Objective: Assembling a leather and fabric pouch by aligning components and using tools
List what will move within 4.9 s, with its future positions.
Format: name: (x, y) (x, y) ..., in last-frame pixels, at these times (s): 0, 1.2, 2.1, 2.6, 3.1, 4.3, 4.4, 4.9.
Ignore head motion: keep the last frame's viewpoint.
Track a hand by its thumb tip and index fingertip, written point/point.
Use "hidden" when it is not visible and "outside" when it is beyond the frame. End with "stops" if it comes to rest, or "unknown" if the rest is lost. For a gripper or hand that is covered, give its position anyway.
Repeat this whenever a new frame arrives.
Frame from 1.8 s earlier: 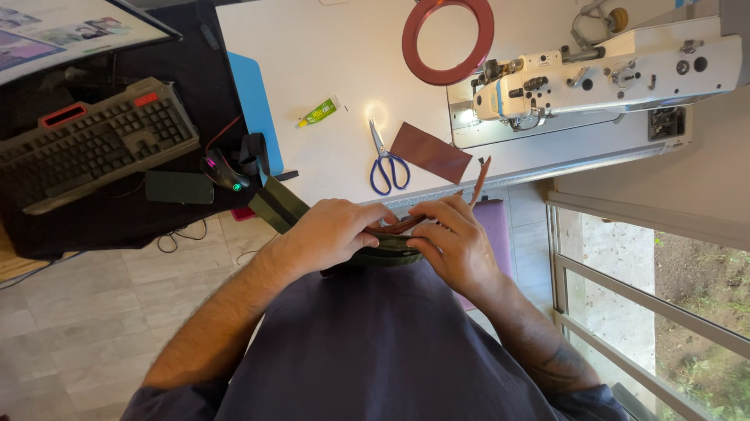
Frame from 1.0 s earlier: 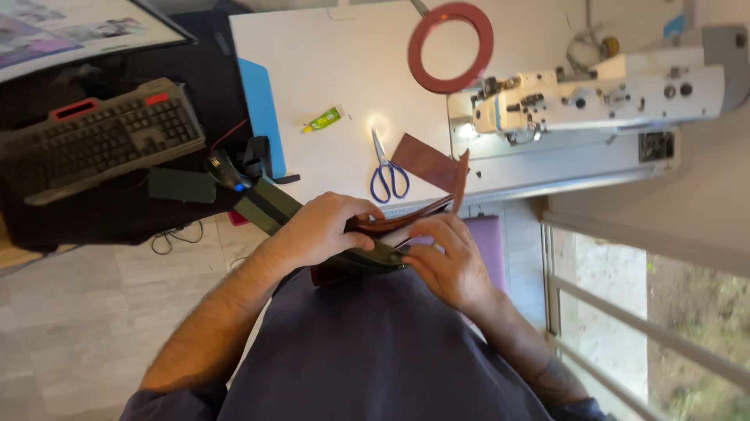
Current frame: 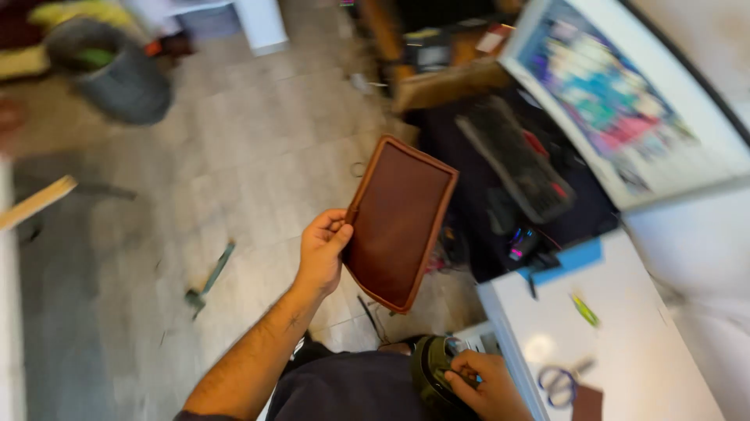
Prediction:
brown leather pouch panel with piped edges: (396, 225) outside outside stops
green fabric zipper strip: (434, 368) (58, 308) outside outside outside outside outside outside
left hand: (351, 224)/(351, 213) outside outside outside outside outside outside outside
right hand: (447, 371)/(455, 376) (57, 298)/(52, 290) outside outside outside outside outside outside

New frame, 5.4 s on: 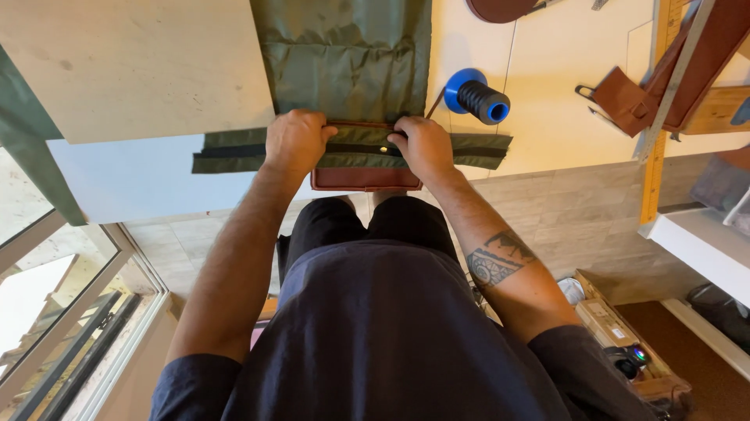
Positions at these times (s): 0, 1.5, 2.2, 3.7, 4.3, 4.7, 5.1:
left hand: (332, 131)/(321, 132) (349, 133)/(351, 133) (331, 147)/(335, 122) (299, 169)/(297, 137) (300, 170)/(297, 138) (300, 162)/(302, 142) (288, 154)/(299, 141)
right hand: (391, 135)/(396, 128) (389, 139)/(395, 138) (399, 142)/(407, 133) (440, 170)/(443, 137) (440, 170)/(442, 138) (440, 172)/(442, 143) (448, 167)/(450, 160)

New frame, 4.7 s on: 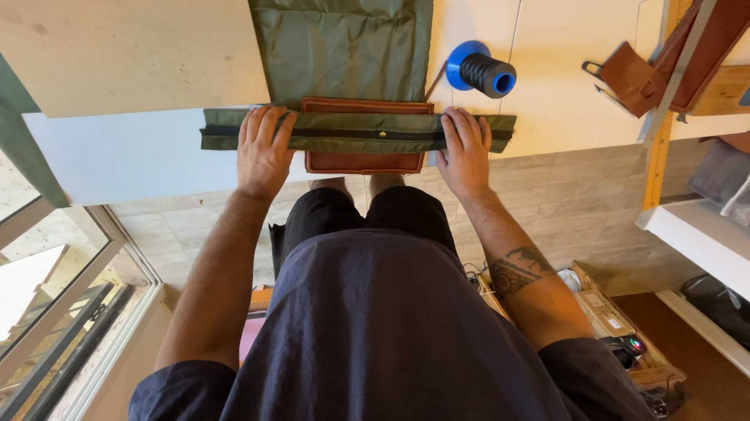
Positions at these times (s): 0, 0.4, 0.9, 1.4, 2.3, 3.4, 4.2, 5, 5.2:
brown leather pouch panel with piped edges: (363, 158) (363, 158) (367, 139) (364, 162) (431, 284) (451, 342) (458, 347) (510, 417) (505, 405)
green fabric zipper strip: (357, 132) (357, 133) (359, 63) stops
left hand: (291, 137)/(294, 114) (278, 125)/(289, 110) (321, 125)/(293, 97) (317, 163)/(305, 166) (443, 330)/(410, 292) (440, 278)/(431, 250) (450, 297)/(427, 267) (446, 416)/(437, 343) (434, 399)/(422, 325)
right hand: (440, 150)/(442, 117) (448, 143)/(450, 135) (419, 139)/(429, 118) (422, 149)/(422, 146) (426, 214)/(424, 176) (437, 293)/(442, 263) (437, 297)/(447, 273) (502, 378)/(516, 292) (502, 377)/(512, 282)

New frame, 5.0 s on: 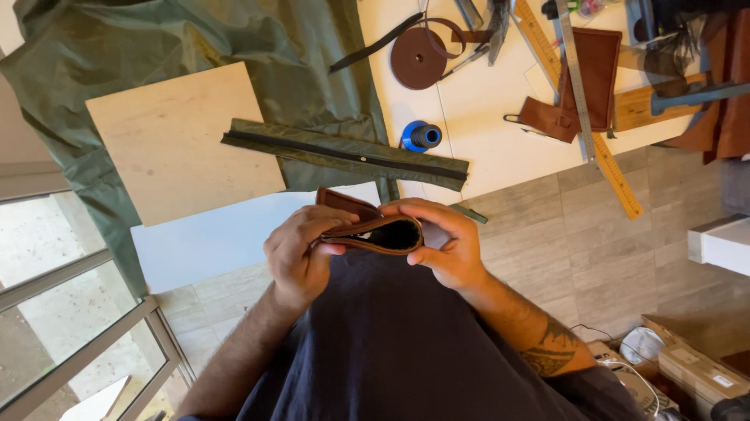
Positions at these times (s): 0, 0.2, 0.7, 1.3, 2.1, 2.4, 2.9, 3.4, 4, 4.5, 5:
brown leather pouch panel with piped edges: (369, 233) (371, 234) (374, 250) (365, 257) (365, 247) (354, 233) (355, 228) (369, 234) (376, 237) (371, 239) (366, 239)
left hand: (343, 248)/(341, 223) (340, 247)/(338, 223) (339, 252)/(337, 237) (335, 258)/(334, 240) (323, 230)/(324, 220) (299, 210)/(310, 207) (292, 202)/(303, 201) (313, 206)/(323, 204) (337, 221)/(338, 214) (350, 234)/(347, 223) (336, 229)/(335, 207)
right hand: (404, 260)/(400, 206) (404, 260)/(400, 204) (412, 239)/(403, 222) (406, 242)/(397, 223) (411, 231)/(393, 202) (375, 262)/(383, 206) (379, 259)/(385, 211) (389, 239)/(395, 213) (403, 232)/(407, 193) (414, 218)/(408, 202) (408, 223)/(407, 207)

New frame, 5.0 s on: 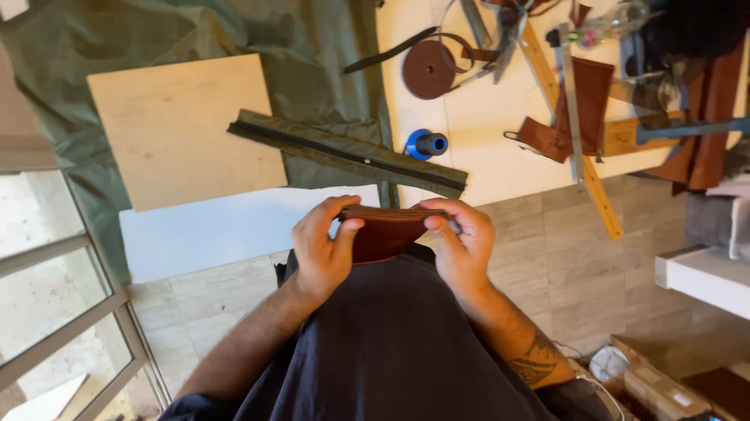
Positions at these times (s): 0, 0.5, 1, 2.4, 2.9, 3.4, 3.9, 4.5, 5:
brown leather pouch panel with piped edges: (386, 232) (388, 237) (377, 234) (429, 231) (453, 218) (528, 238) (567, 224) (485, 238) (439, 252)
black thread snips: (512, 136) (512, 136) (512, 136) (512, 136) (512, 136) (512, 124) (576, 97) (557, 198) (495, 215)
left hand: (359, 218)/(358, 198) (359, 226)/(355, 201) (359, 235)/(352, 205) (428, 228)/(413, 204) (451, 200)/(432, 189) (499, 176)/(483, 183) (559, 184)/(531, 169) (501, 199)/(477, 186) (465, 221)/(442, 214)
right hand: (428, 218)/(425, 204) (427, 227)/(426, 212) (412, 228)/(413, 213) (431, 221)/(434, 205) (496, 178)/(503, 167) (513, 122)/(512, 123) (588, 107)/(591, 109) (555, 212)/(546, 198) (453, 237)/(458, 196)

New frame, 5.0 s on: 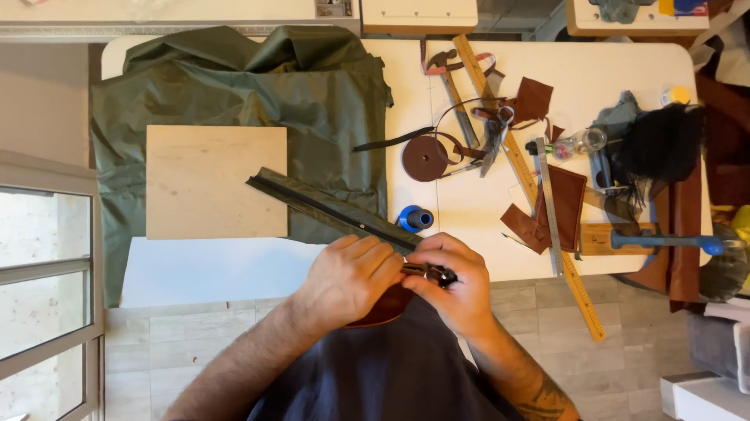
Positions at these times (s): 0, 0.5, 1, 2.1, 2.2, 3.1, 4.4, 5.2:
brown leather pouch panel with piped edges: (387, 298) (370, 286) (371, 280) (380, 288) (383, 288) (403, 263) (432, 278) (440, 282)
black thread snips: (437, 274) (451, 273) (457, 262) (462, 280) (458, 281) (464, 279) hidden hidden
left hand: (407, 272)/(393, 267) (356, 293)/(333, 242) (357, 261)/(338, 238) (358, 266)/(346, 252) (354, 269)/(342, 256) (361, 251)/(364, 223) (440, 280)/(425, 259) (446, 284)/(430, 264)
right hand: (400, 287)/(410, 255) (413, 277)/(417, 262) (422, 267)/(428, 253) (419, 290)/(427, 267) (418, 294)/(423, 265) (431, 268)/(428, 252) (451, 278)/(438, 267) (457, 278)/(441, 274)

